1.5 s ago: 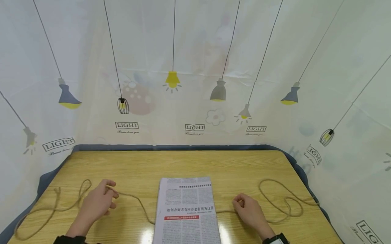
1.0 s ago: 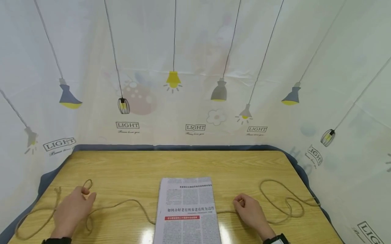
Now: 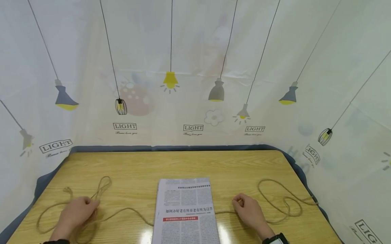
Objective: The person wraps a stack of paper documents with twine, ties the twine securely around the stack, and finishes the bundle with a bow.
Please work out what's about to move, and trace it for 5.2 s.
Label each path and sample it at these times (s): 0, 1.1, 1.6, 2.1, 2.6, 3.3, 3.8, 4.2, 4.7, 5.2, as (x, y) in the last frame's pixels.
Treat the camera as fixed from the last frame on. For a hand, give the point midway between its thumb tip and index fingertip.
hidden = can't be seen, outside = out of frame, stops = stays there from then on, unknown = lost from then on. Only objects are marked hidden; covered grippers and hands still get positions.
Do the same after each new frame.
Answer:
length of brown twine: (147, 222) (150, 214) (152, 213) (152, 213) (184, 206) (186, 199) (187, 206) (187, 205) (187, 198) (188, 200)
left hand: (102, 201) (168, 173) (179, 181) (180, 185) (168, 185) (167, 205) (170, 211) (170, 212) (172, 210) (173, 210)
right hand: (231, 198) (186, 185) (183, 180) (193, 172) (222, 159) (270, 144) (282, 152) (271, 164) (244, 178) (231, 190)

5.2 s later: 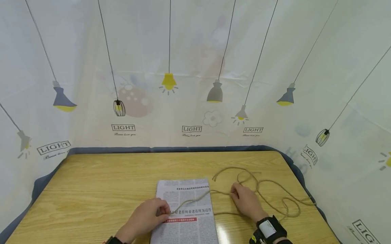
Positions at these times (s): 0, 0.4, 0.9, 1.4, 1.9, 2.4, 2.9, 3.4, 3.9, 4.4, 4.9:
left hand: (172, 212) (171, 207) (170, 207) (170, 204) (168, 204) (168, 203) (167, 201) (176, 190) (192, 179) (185, 182) (178, 182)
right hand: (230, 191) (242, 190) (240, 189) (258, 193) (275, 189) (287, 180) (270, 156) (235, 159) (211, 167) (214, 170) (210, 179)

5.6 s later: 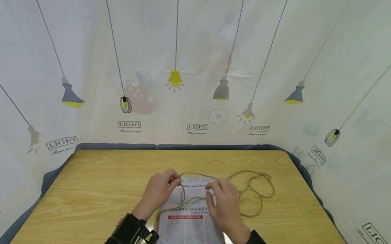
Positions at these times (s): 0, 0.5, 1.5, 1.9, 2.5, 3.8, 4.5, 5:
left hand: (183, 178) (180, 180) (186, 188) (183, 202) (187, 207) (180, 206) (120, 199) unknown
right hand: (205, 188) (191, 205) (186, 203) (184, 205) (185, 210) (219, 188) (231, 185) (237, 186)

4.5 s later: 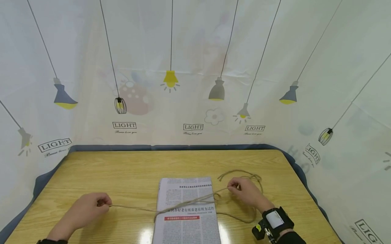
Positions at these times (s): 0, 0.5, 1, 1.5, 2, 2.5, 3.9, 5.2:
stack of newspapers: (186, 211) (186, 211) (186, 211) (186, 211) (186, 211) (192, 208) stops
length of brown twine: (187, 203) (187, 205) (187, 205) (186, 205) (185, 204) (189, 206) (194, 203) (191, 211)
right hand: (227, 185) (233, 186) (234, 186) (234, 186) (235, 186) (242, 188) (241, 197) (216, 178)

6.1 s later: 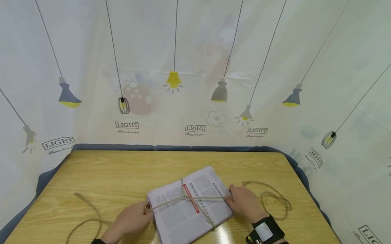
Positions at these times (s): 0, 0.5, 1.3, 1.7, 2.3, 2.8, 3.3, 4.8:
length of brown twine: (189, 197) (192, 199) (191, 198) (192, 198) (192, 202) (192, 203) stops
left hand: (157, 205) (160, 185) (161, 191) (161, 195) (155, 195) (155, 196) (156, 197) (154, 201)
right hand: (227, 194) (228, 206) (225, 201) (225, 199) (230, 203) (231, 201) (226, 201) (227, 203)

